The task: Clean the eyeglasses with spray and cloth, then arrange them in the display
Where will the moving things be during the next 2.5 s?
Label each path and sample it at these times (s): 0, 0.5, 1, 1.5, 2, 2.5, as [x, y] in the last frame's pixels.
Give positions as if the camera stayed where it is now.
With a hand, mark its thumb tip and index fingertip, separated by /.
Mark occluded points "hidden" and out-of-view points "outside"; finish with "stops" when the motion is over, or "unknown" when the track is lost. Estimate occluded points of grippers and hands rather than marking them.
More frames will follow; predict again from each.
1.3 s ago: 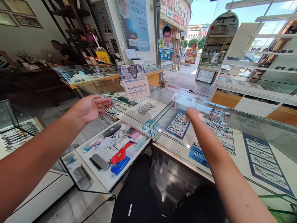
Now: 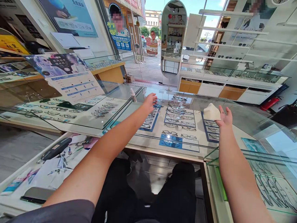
left hand: [156, 93]/[157, 96] [157, 92]/[158, 95] [156, 95]/[158, 99] [159, 95]/[159, 100] [157, 102]/[158, 103] [133, 141]/[138, 136]
right hand: [227, 108]/[220, 106] [226, 107]/[219, 106] [224, 107]/[219, 106] [224, 107]/[218, 105] [222, 107]/[218, 106] [214, 109]/[212, 110]

